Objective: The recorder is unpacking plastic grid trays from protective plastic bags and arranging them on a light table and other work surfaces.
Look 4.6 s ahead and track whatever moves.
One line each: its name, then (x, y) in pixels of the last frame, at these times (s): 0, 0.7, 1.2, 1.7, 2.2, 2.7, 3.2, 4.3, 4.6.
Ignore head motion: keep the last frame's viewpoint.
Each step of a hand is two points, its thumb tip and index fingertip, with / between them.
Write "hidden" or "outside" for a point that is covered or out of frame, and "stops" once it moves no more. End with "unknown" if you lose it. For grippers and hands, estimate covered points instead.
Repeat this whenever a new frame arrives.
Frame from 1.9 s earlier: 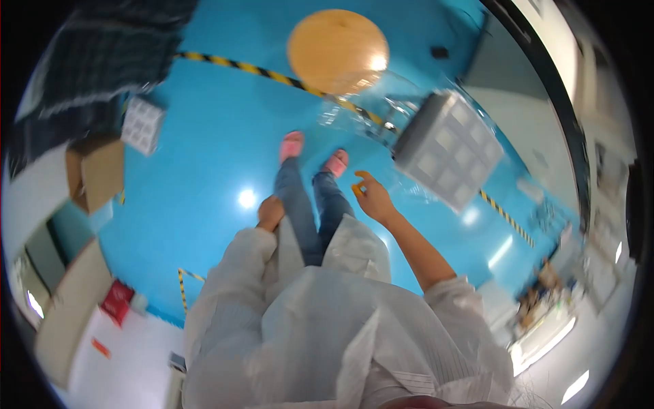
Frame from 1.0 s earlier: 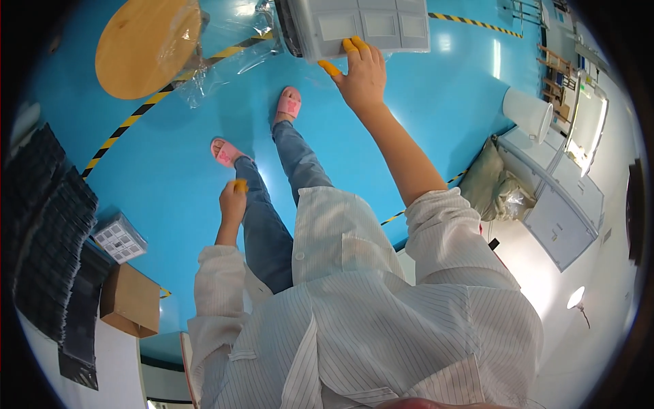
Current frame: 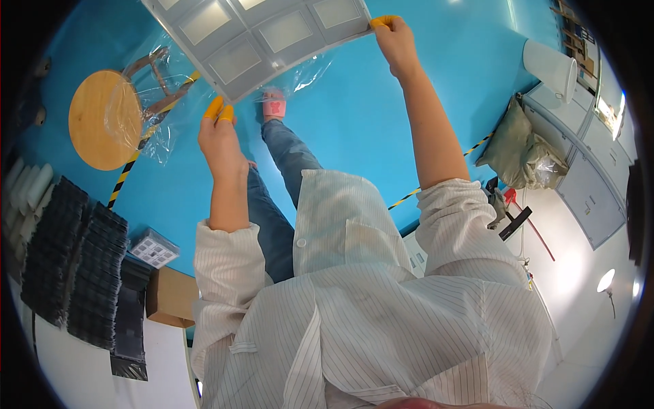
clear plastic grid tray: (261, 33) (256, 55) (217, 69) (222, 62) (251, 23) (272, 5) outside outside outside
left hand: (226, 110)/(222, 99) (229, 110)/(230, 95) (231, 105)/(234, 90) (234, 103)/(235, 73) (274, 111)/(248, 69) (226, 97)/(224, 79) (258, 89)/(248, 69) (343, 81)/(336, 29) (341, 75)/(336, 22)
right hand: (375, 27)/(374, 23) (375, 29)/(369, 18) (275, 111)/(264, 89) (280, 103)/(272, 89) (289, 102)/(291, 82) (362, 53)/(372, 39) (402, 23)/(393, 20) (383, 65)/(367, 46) (368, 65)/(358, 47)

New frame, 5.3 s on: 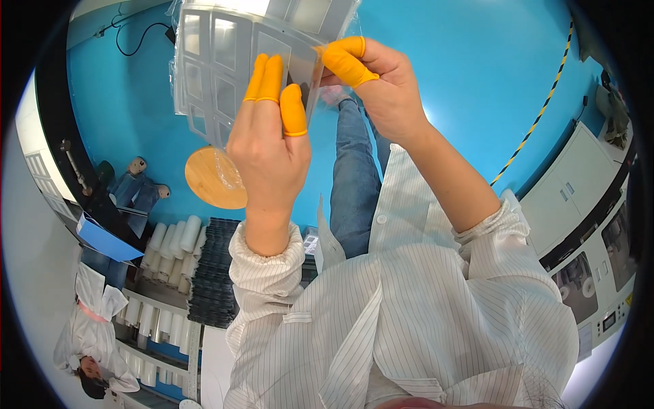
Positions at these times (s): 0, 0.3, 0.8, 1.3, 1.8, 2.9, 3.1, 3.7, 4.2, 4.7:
clear plastic grid tray: (235, 77) (227, 69) (217, 67) (212, 70) (216, 73) (225, 65) (234, 59) (251, 46) (242, 63) (265, 75)
left hand: (309, 91)/(277, 73) (321, 80)/(271, 59) (307, 72)/(267, 54) (319, 73)/(270, 53) (324, 66)/(298, 60) (313, 62)/(299, 56) (303, 63)/(292, 57) (250, 57)/(243, 47) (289, 34)/(285, 20) (280, 106)/(270, 91)
right hand: (333, 63)/(315, 55) (337, 59)/(316, 56) (343, 40)/(324, 21) (335, 31)/(317, 24) (344, 47)/(319, 37) (351, 50)/(332, 32) (338, 35)/(332, 26) (352, 3)/(338, 6) (358, 5)/outside (363, 14)/(349, 12)

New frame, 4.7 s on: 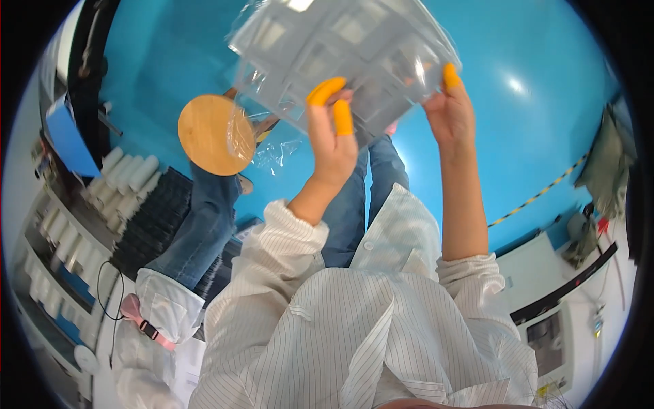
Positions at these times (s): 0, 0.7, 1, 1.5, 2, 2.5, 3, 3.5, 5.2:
clear plastic grid tray: (345, 70) (310, 28) (312, 33) (312, 33) (312, 33) hidden hidden hidden hidden
stack of plastic grid trays: hidden (253, 251) (253, 251) (253, 251) (253, 251) (253, 251) (253, 251) (253, 251) (270, 243)
clear plastic wrap: hidden hidden hidden hidden hidden (253, 248) (253, 248) (253, 248) (273, 239)
left hand: (343, 106)/(340, 86) (281, 94)/(278, 91) (235, 87)/(213, 88) (334, 184)/(335, 181) (303, 255)/(304, 252) (286, 268)/(288, 265) (261, 280)/(261, 278) (256, 264)/(254, 262) (279, 251)/(285, 250)
right hand: (446, 73)/(433, 63) (432, 32)/(433, 40) (394, 95)/(402, 80) (374, 96)/(394, 74) (307, 197)/(304, 183) (265, 208)/(265, 200) (253, 241)/(253, 238) (279, 241)/(278, 237) (276, 230)/(277, 226)

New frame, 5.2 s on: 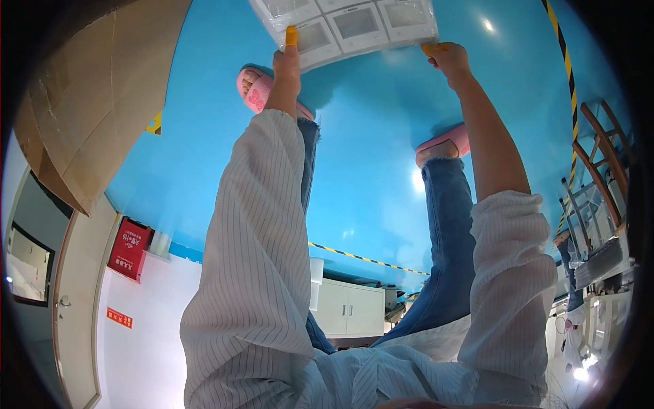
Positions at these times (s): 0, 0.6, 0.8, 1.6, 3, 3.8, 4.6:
stack of plastic grid trays: (349, 20) (359, 37) (365, 39) (350, 41) (358, 34) (343, 29) (344, 107)
clear plastic wrap: (373, 31) (393, 68) (400, 68) (355, 67) outside outside (526, 116)
left hand: (293, 43)/(288, 52) (293, 47)/(294, 50) (301, 55)/(302, 60) (347, 58)/(357, 60) outside outside (256, 72)/(262, 54)
right hand: (422, 53)/(428, 54) (405, 98)/(401, 95) (399, 99)/(398, 96) (428, 56)/(434, 54) outside outside (534, 108)/(519, 112)

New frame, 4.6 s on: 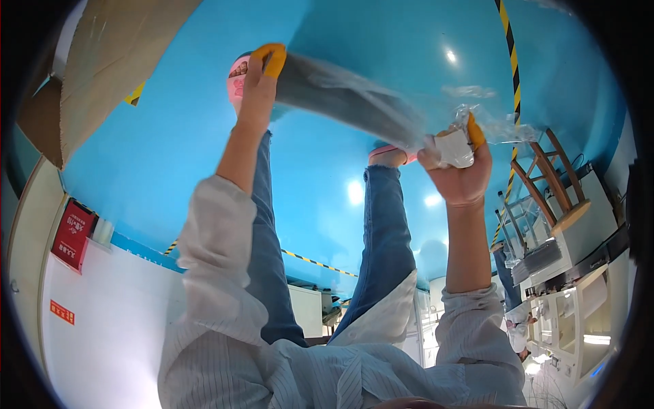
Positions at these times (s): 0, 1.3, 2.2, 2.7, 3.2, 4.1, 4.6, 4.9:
stack of plastic grid trays: (347, 100) (341, 133) (336, 137) (321, 138) (347, 159) (468, 330) (514, 315) (532, 304)
clear plastic wrap: (470, 121) (450, 134) (428, 82) (377, 110) (427, 119) (469, 345) (509, 335) (529, 325)
left hand: (283, 58)/(286, 45) (288, 102)/(292, 113) (286, 124)/(290, 136) (282, 124)/(281, 136) (319, 194)/(289, 174) (480, 368)/(499, 340) (528, 333)/(536, 317) (540, 314)/(547, 301)
right hand: (476, 118)/(466, 117) (438, 130)/(435, 125) (409, 101)/(411, 89) (376, 125)/(369, 130) (409, 157)/(400, 150) (455, 334)/(457, 327) (498, 325)/(499, 318) (521, 317)/(523, 311)

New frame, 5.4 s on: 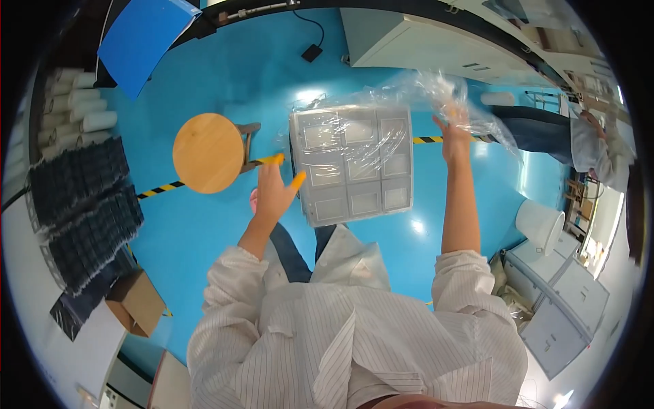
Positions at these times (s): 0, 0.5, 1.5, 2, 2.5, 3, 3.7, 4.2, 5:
clear plastic wrap: (434, 107) (273, 87) (232, 215) (284, 182) (233, 250) (293, 295) (463, 298) (477, 327) (495, 335)
left hand: (302, 176)/(280, 154) (227, 94)/(230, 91) (237, 224)/(236, 218) (302, 208)/(299, 199) (253, 238)/(244, 240) (317, 284)/(325, 266) (448, 307)/(465, 295) (480, 314)/(476, 314) (513, 301)/(510, 300)
right hand: (445, 106)/(445, 99) (333, 75)/(303, 52) (337, 204)/(331, 176) (352, 203)/(338, 186) (360, 202)/(343, 186) (305, 291)/(299, 261) (466, 301)/(465, 292) (469, 341)/(488, 337) (493, 343)/(489, 341)

